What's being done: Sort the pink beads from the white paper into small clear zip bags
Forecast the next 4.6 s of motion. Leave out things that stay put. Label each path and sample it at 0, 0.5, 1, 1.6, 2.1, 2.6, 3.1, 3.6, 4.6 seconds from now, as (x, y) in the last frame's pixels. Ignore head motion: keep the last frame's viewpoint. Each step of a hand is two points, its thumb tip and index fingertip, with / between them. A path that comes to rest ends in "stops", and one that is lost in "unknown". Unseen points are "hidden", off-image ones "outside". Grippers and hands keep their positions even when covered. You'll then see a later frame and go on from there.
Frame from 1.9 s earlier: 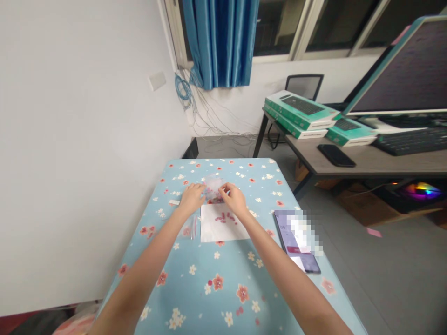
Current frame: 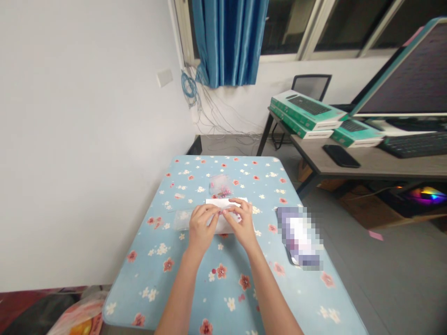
left hand: (217, 212)/(222, 211) (219, 219)/(227, 213) (221, 216)/(224, 218) (215, 215)/(216, 216) (231, 241)/(225, 212) (221, 230)/(217, 212) (217, 228)/(215, 209) (214, 232)/(216, 206) (220, 227)/(228, 217)
right hand: (223, 211)/(223, 213) (228, 210)/(227, 215) (226, 215)/(223, 218) (229, 218)/(227, 223) (229, 222)/(228, 230) (221, 225)/(221, 221) (226, 216)/(226, 220) (231, 208)/(231, 205) (226, 209)/(222, 211)

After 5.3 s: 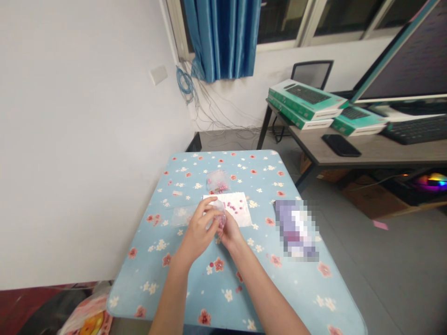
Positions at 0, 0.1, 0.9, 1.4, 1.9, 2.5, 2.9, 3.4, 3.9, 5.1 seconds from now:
small clear zip bag: (217, 212) (217, 212) (216, 213) (211, 211) (196, 216) (185, 215) (180, 216) stops
left hand: (217, 217)/(224, 216) (217, 218)/(224, 217) (214, 216)/(222, 216) (203, 214)/(205, 209) (191, 219)/(189, 212) (177, 218)/(177, 211) (192, 209)/(192, 202) (211, 212)/(210, 208) (216, 214)/(217, 210) (203, 190)/(202, 186)
right hand: (216, 208)/(217, 211) (216, 208)/(216, 211) (218, 206)/(217, 213) (223, 202)/(222, 211) (207, 203)/(209, 216) (219, 192)/(221, 205) (249, 183)/(246, 197) (220, 185)/(219, 197) (212, 193)/(214, 199) (221, 185)/(221, 190)

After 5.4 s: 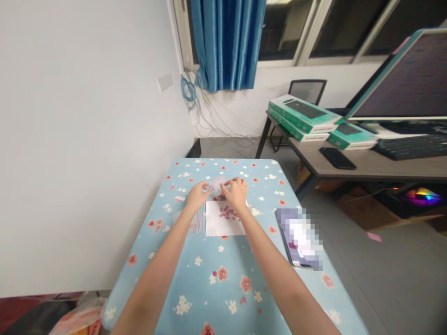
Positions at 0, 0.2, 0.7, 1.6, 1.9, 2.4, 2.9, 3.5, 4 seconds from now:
small clear zip bag: (217, 187) (216, 187) (215, 185) (225, 210) (227, 216) (228, 217) (231, 226) stops
left hand: (211, 189)/(209, 186) (213, 190)/(211, 186) (212, 188)/(210, 183) (216, 209)/(216, 207) (220, 217)/(224, 216) (221, 220)/(226, 218) (233, 226)/(231, 215) (229, 221)/(231, 218) (226, 221)/(226, 224)
right hand: (222, 184)/(225, 185) (220, 184)/(224, 185) (219, 183)/(219, 184) (236, 206)/(235, 210) (236, 207)/(233, 213) (236, 209)/(234, 217) (233, 212)/(232, 216) (230, 214)/(229, 219) (230, 217)/(229, 221)

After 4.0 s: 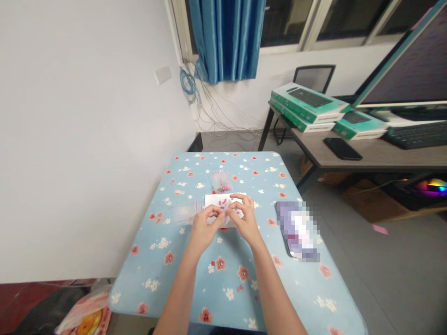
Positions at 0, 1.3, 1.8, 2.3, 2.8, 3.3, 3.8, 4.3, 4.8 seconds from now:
small clear zip bag: (226, 217) (223, 224) (220, 218) (219, 212) (219, 208) (219, 209) (221, 209) (224, 210) (225, 213)
left hand: (223, 213)/(224, 216) (236, 238)/(230, 209) (221, 222)/(219, 204) (219, 221)/(216, 201) (221, 221)/(214, 201) (209, 205)/(211, 212) (213, 203)/(213, 209) (215, 207)/(215, 213) (218, 207)/(217, 215)
right hand: (228, 209)/(227, 214) (231, 218)/(230, 223) (217, 227)/(219, 223) (225, 212)/(224, 216) (230, 210)/(229, 216) (230, 208)/(230, 215) (233, 203)/(236, 205) (237, 202)/(236, 202) (233, 204)/(234, 204)

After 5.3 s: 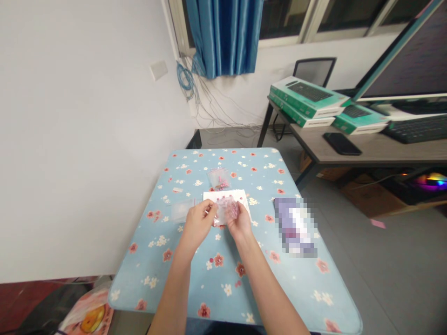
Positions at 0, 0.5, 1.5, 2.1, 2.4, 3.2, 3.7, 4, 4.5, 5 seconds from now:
small clear zip bag: (224, 211) (204, 219) (171, 214) stops
small clear zip bag: (219, 179) (219, 179) (219, 179) (219, 179) (219, 179) (219, 179) (219, 179) (218, 178) (213, 175) (219, 199)
left hand: (218, 205)/(217, 214) (199, 203)/(201, 212) (175, 205)/(175, 206) (176, 202)/(175, 201) (176, 202)/(175, 201) (191, 187)/(192, 188) (214, 184)/(212, 179) (215, 185)/(212, 179) (208, 175)/(209, 176) (212, 197)/(213, 198)

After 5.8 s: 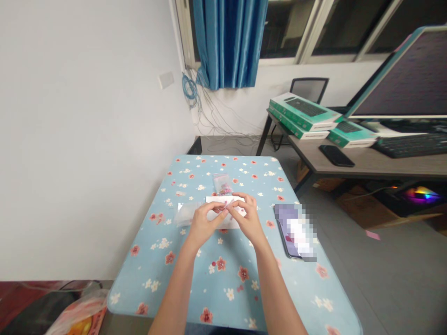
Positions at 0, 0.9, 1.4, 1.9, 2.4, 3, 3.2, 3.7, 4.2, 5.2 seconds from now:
small clear zip bag: (225, 215) (225, 216) (226, 215) (227, 217) (228, 227) (221, 226) (221, 223) (221, 218) (226, 215) (228, 218)
left hand: (227, 212)/(226, 207) (223, 211)/(225, 215) (223, 211)/(226, 214) (218, 209)/(221, 212) (236, 248)/(233, 210) (232, 235)/(224, 214) (224, 230)/(222, 213) (226, 226)/(219, 210) (222, 227)/(216, 207) (222, 228)/(230, 208)
right hand: (228, 206)/(228, 210) (228, 210)/(228, 216) (230, 211)/(231, 216) (233, 215)/(234, 222) (235, 223)/(234, 229) (229, 226)/(227, 223) (220, 234)/(221, 231) (227, 223)/(226, 228) (239, 212)/(238, 216) (235, 207)/(235, 212)

